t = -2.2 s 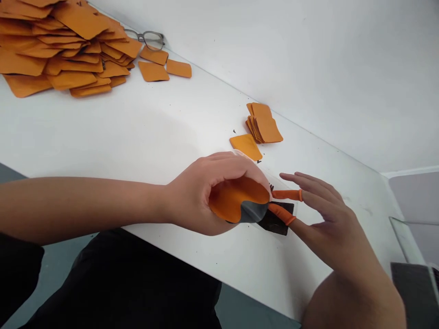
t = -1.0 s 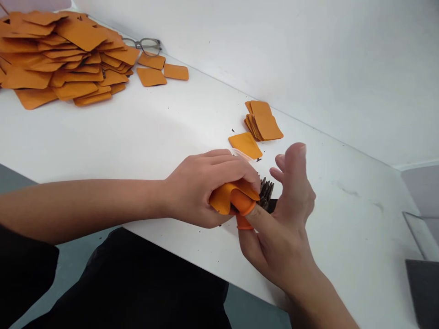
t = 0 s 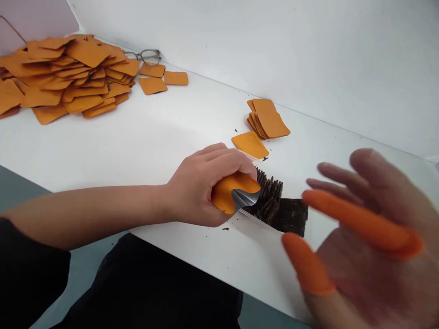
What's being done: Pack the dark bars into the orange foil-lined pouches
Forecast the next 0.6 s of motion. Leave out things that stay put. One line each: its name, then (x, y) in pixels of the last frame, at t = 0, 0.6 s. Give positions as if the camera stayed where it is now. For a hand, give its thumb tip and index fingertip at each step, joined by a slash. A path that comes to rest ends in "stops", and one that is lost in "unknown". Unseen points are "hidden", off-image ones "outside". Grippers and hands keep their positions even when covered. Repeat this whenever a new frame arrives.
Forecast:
left hand: (234, 195)/(248, 187) (242, 199)/(240, 193)
right hand: (281, 218)/(325, 172) (277, 202)/(274, 186)

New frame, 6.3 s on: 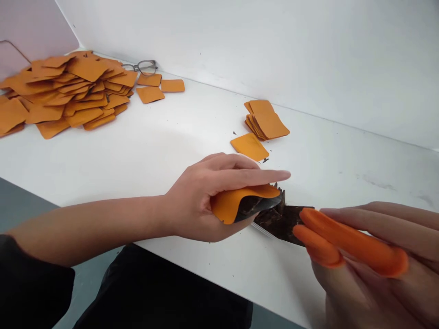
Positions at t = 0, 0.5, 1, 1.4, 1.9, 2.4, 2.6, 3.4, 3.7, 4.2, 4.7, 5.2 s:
orange foil-lined pouch: (244, 203) (241, 181) (227, 138) (196, 104) (72, 37) (141, 89) stops
stack of orange pouches: (266, 121) (266, 121) (266, 121) (266, 121) (266, 121) (266, 121) (266, 121) (275, 120) (272, 122) (277, 117) (282, 120) (311, 110)
orange foil-lined pouch: (250, 147) (250, 147) (250, 147) (250, 147) (250, 147) (250, 147) (250, 147) (250, 147) (250, 147) (250, 147) (250, 147) (270, 132)
left hand: (258, 204)/(293, 185) (255, 183)/(269, 171) (228, 129)/(248, 127) (194, 81)/(213, 87) (77, 5)/(88, 21) (196, 115)/(191, 95) (233, 148)/(229, 122) (270, 142)/(258, 102) (266, 141)/(258, 112) (263, 132)/(274, 106) (263, 127)/(288, 115) (261, 138)/(265, 119)

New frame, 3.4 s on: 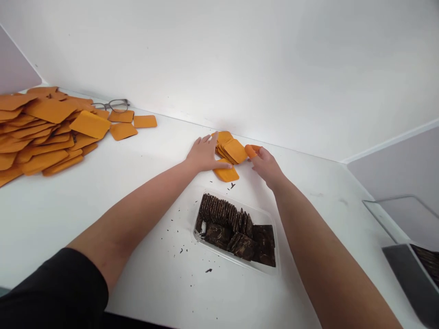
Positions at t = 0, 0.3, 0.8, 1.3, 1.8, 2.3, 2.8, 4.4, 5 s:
stack of orange pouches: (231, 149) (229, 151) (232, 148) (237, 152) (253, 146) (255, 145) (241, 148) (235, 157) (236, 153)
orange foil-lined pouch: (226, 173) (226, 173) (226, 173) (226, 173) (229, 159) (233, 149) (233, 159) hidden hidden
left hand: (230, 168)/(218, 133) (227, 166)/(219, 141) (224, 159)/(228, 139) (223, 155)/(239, 147) (223, 164)/(224, 147) (227, 145)/(228, 131) (230, 152)/(231, 134) (233, 166)/(231, 154) (234, 162)/(230, 147)
right hand: (246, 148)/(246, 148) (232, 148)/(234, 144) (231, 150)/(237, 142) (232, 155)/(236, 146) (244, 150)/(249, 146) (246, 149)/(250, 146) (237, 150)/(236, 146) (223, 161)/(223, 155) unknown

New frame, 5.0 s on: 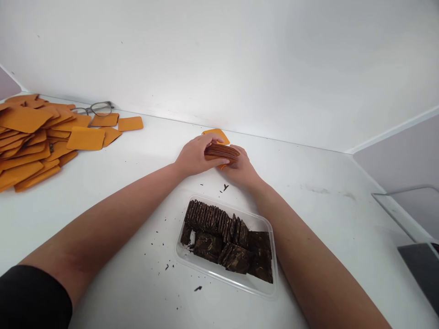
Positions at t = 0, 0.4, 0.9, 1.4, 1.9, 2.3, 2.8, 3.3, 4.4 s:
stack of orange pouches: (222, 153) (221, 151) (218, 151) (214, 155) (211, 157) (216, 160) (216, 160) (216, 160) (223, 185)
orange foil-lined pouch: hidden hidden (218, 149) (216, 151) (227, 148) (238, 138) (228, 149) (229, 148) (231, 145)
orange foil-lined pouch: hidden hidden hidden hidden (227, 159) (234, 154) (230, 131) (226, 134) hidden
left hand: (225, 161)/(220, 145) (223, 152)/(222, 138) (221, 153)/(215, 136) (214, 143)/(207, 143) (210, 142)/(204, 137) (211, 142)/(210, 135) (217, 143)/(219, 131) (218, 144)/(221, 140) (228, 195)/(233, 170)

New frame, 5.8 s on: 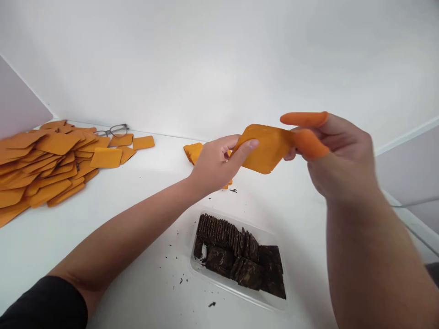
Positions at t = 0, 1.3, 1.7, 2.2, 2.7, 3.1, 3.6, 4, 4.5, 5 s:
orange foil-lined pouch: (263, 148) hidden hidden hidden hidden hidden hidden hidden (340, 189) (304, 156)

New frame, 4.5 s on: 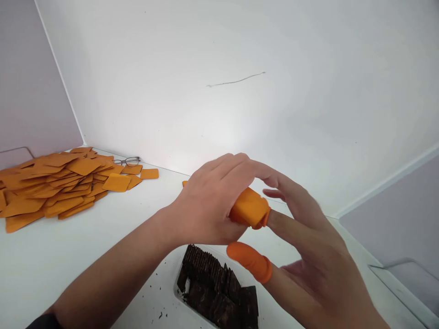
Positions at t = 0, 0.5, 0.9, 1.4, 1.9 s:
orange foil-lined pouch: (250, 208) (237, 192) (237, 198) (240, 205) (244, 211)
left hand: (242, 206)/(270, 190) (230, 184)/(278, 145) (223, 202)/(296, 160) (231, 212)/(295, 179) (257, 219)/(298, 190)
right hand: (233, 237)/(245, 227) (229, 211)/(225, 217) (238, 226)/(242, 217) (277, 233)/(239, 189) (266, 241)/(236, 231)

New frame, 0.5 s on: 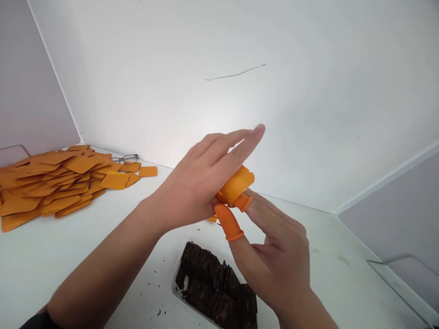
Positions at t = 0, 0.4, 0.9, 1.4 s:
orange foil-lined pouch: (235, 187) (235, 194) (238, 201) (242, 207)
left hand: (228, 180)/(277, 137) (220, 198)/(297, 153) (229, 208)/(296, 173) (255, 215)/(298, 185)
right hand: (227, 207)/(222, 213) (236, 223)/(240, 213) (276, 229)/(237, 184) (264, 238)/(234, 228)

